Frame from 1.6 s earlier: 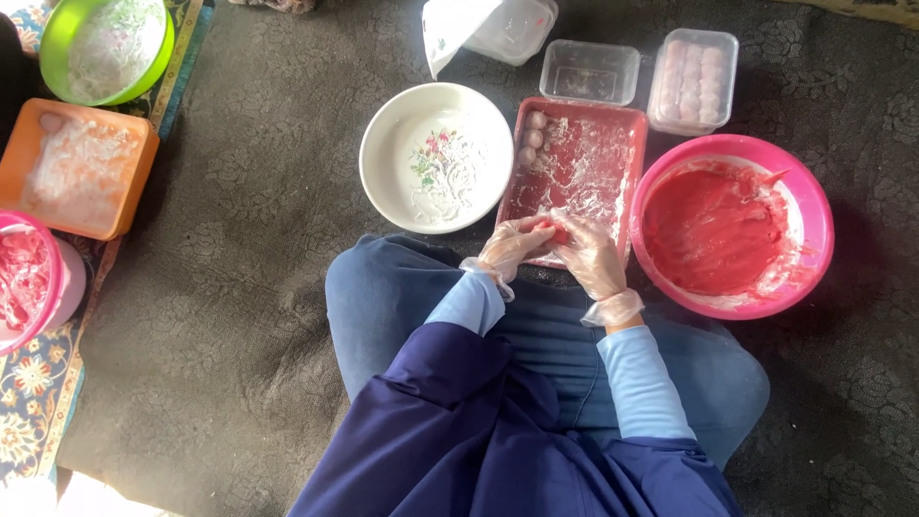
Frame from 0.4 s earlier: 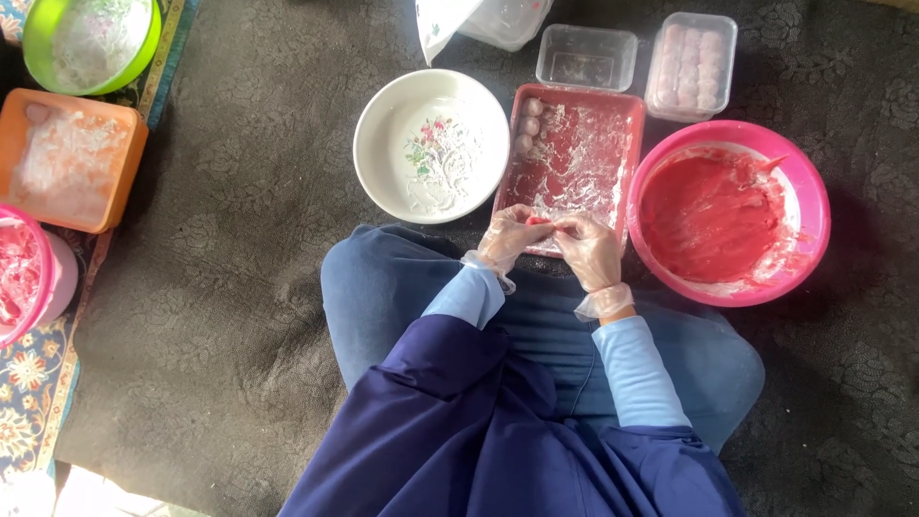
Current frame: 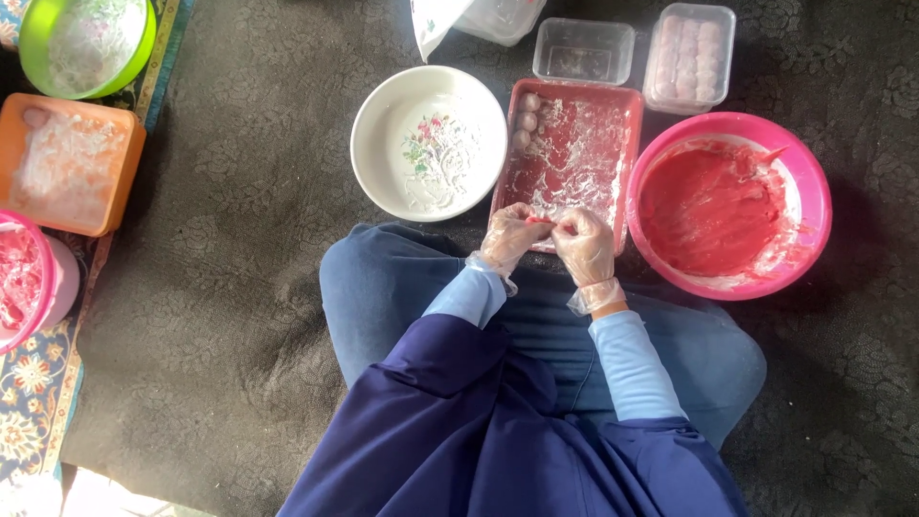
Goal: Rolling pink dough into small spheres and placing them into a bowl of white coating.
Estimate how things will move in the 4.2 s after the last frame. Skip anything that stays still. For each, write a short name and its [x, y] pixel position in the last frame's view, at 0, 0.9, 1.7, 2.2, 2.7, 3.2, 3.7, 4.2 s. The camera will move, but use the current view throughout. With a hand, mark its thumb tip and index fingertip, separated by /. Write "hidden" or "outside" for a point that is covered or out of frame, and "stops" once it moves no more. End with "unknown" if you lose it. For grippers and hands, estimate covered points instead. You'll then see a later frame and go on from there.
small piece of pink dough: [538, 220] [548, 212] [550, 221] [561, 214] [540, 212] [541, 217] [552, 217] [558, 210]
left hand: [559, 227]/[549, 220] [552, 215]/[548, 200] [544, 211]/[544, 207] [543, 212]/[542, 203] [542, 211]/[537, 201] [550, 220]/[546, 204] [538, 217]/[539, 206] [536, 208]/[532, 199]
right hand: [557, 226]/[558, 230] [578, 213]/[588, 185] [561, 222]/[568, 212] [575, 211]/[580, 201] [552, 230]/[546, 189] [546, 231]/[540, 211] [557, 220]/[565, 209] [576, 212]/[583, 202]

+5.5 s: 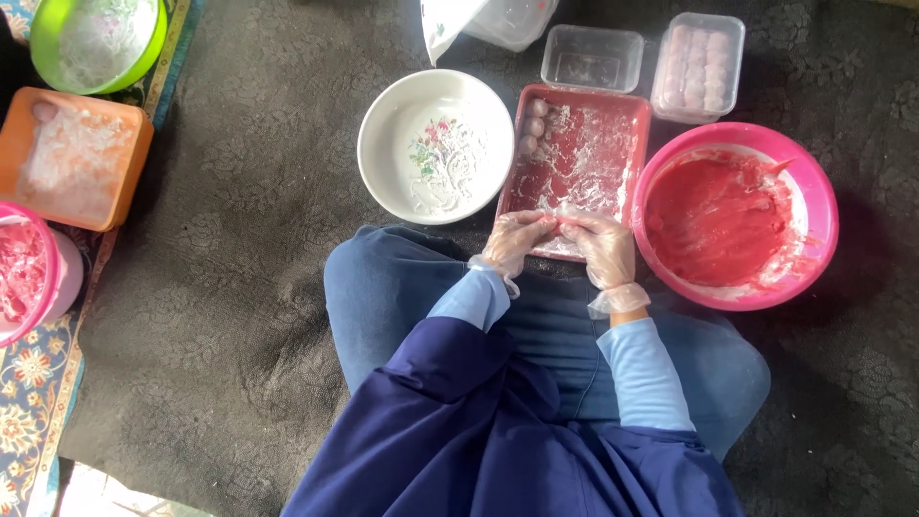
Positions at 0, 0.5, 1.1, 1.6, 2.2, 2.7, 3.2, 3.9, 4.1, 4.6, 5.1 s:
right hand: [561, 231]/[561, 218] [586, 221]/[591, 209] [569, 228]/[566, 197] [550, 233]/[561, 192] [565, 226]/[569, 215] [588, 220]/[593, 210] [581, 217]/[580, 199] [543, 233]/[553, 202] [549, 233]/[551, 216] [577, 230]/[580, 215] [587, 221]/[592, 207]

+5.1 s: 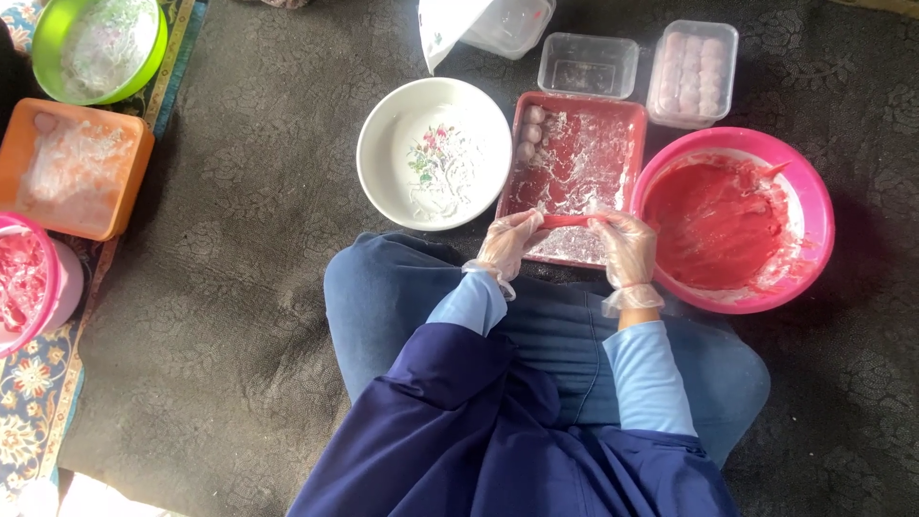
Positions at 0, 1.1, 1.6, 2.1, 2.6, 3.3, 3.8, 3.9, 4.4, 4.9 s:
left hand: [542, 213]/[538, 208] [556, 224]/[552, 215] [545, 220]/[540, 215] [552, 219]/[547, 208] [547, 215]/[547, 206] [550, 220]/[542, 215] [540, 217]/[533, 211] [539, 216]/[533, 211] [556, 220]/[552, 209] [564, 228]/[555, 216]
right hand: [584, 226]/[589, 213] [555, 237]/[558, 222] [575, 232]/[582, 220] [577, 225]/[580, 210] [556, 237]/[570, 195] [565, 233]/[569, 225] [585, 225]/[590, 216] [587, 224]/[593, 215] [554, 242]/[556, 202] [546, 239]/[547, 217]

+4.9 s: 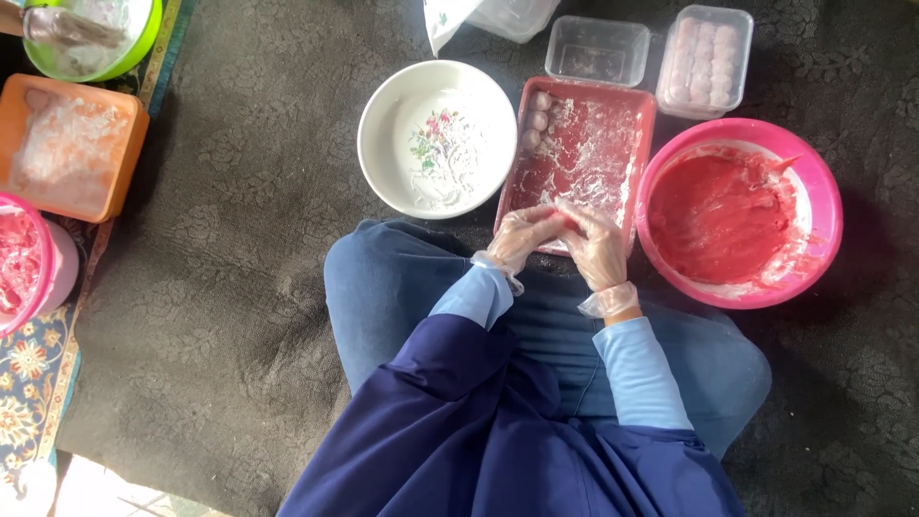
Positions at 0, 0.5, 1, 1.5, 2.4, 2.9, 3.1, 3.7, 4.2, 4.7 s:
small piece of pink dough: [560, 218] [563, 216] [572, 210] [567, 206] [565, 221] [575, 214] [579, 211] [558, 204] [561, 220] [574, 218]
left hand: [570, 218]/[561, 205] [554, 208]/[546, 203] [546, 203]/[540, 199] [559, 204]/[553, 195] [567, 216]/[560, 209] [556, 206]/[551, 200] [553, 204]/[548, 197] [566, 208]/[559, 196] [567, 215]/[561, 208] [560, 211]/[555, 206]
right hand: [551, 229]/[553, 206] [575, 225]/[571, 213] [592, 216]/[596, 207] [575, 219]/[575, 193] [568, 227]/[570, 218] [593, 218]/[600, 206] [602, 216]/[610, 207] [560, 232]/[574, 184] [559, 233]/[558, 215] [593, 222]/[598, 210]

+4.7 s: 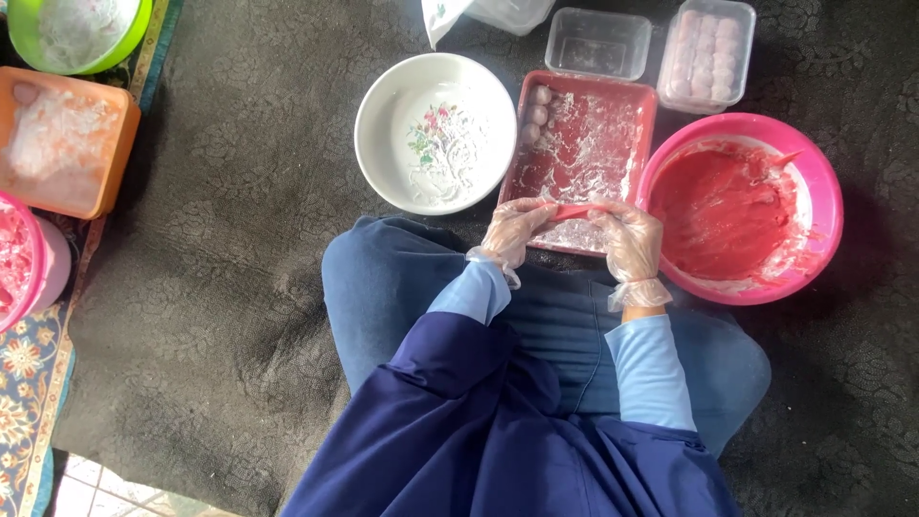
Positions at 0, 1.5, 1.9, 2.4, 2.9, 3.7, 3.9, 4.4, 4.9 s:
small piece of pink dough: [572, 211] [548, 211] [550, 210] [552, 209] [554, 209] [553, 210] [542, 226] [543, 211] [538, 226]
left hand: [557, 205]/[552, 199] [539, 190]/[557, 192] [510, 199]/[548, 183] [484, 192]/[547, 178] [494, 200]/[564, 185] [482, 191]/[567, 179] [476, 191]/[552, 180] [493, 191]/[558, 184] [477, 186]/[548, 179]
right hand: [590, 215]/[596, 203] [549, 224]/[553, 180] [515, 227]/[522, 176] [518, 268]/[543, 202] [535, 238]/[562, 175] [537, 225]/[569, 163] [521, 270]/[553, 204] [523, 234]/[556, 169] [552, 275]/[580, 219]

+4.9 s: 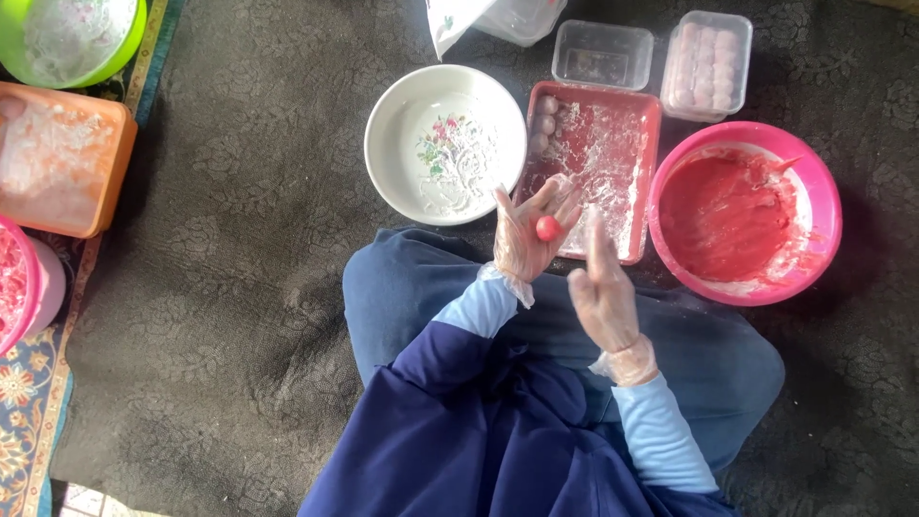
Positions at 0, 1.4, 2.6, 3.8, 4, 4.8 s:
left hand: [487, 190]/[555, 182] [514, 215]/[517, 176] [498, 217]/[543, 181] [488, 184]/[550, 178] [501, 200]/[545, 190] [492, 188]/[570, 184]
right hand: [570, 275]/[596, 219] [513, 271]/[531, 204] [513, 254]/[537, 187] [528, 286]/[546, 214] [515, 258]/[533, 191] [562, 206]/[568, 171]

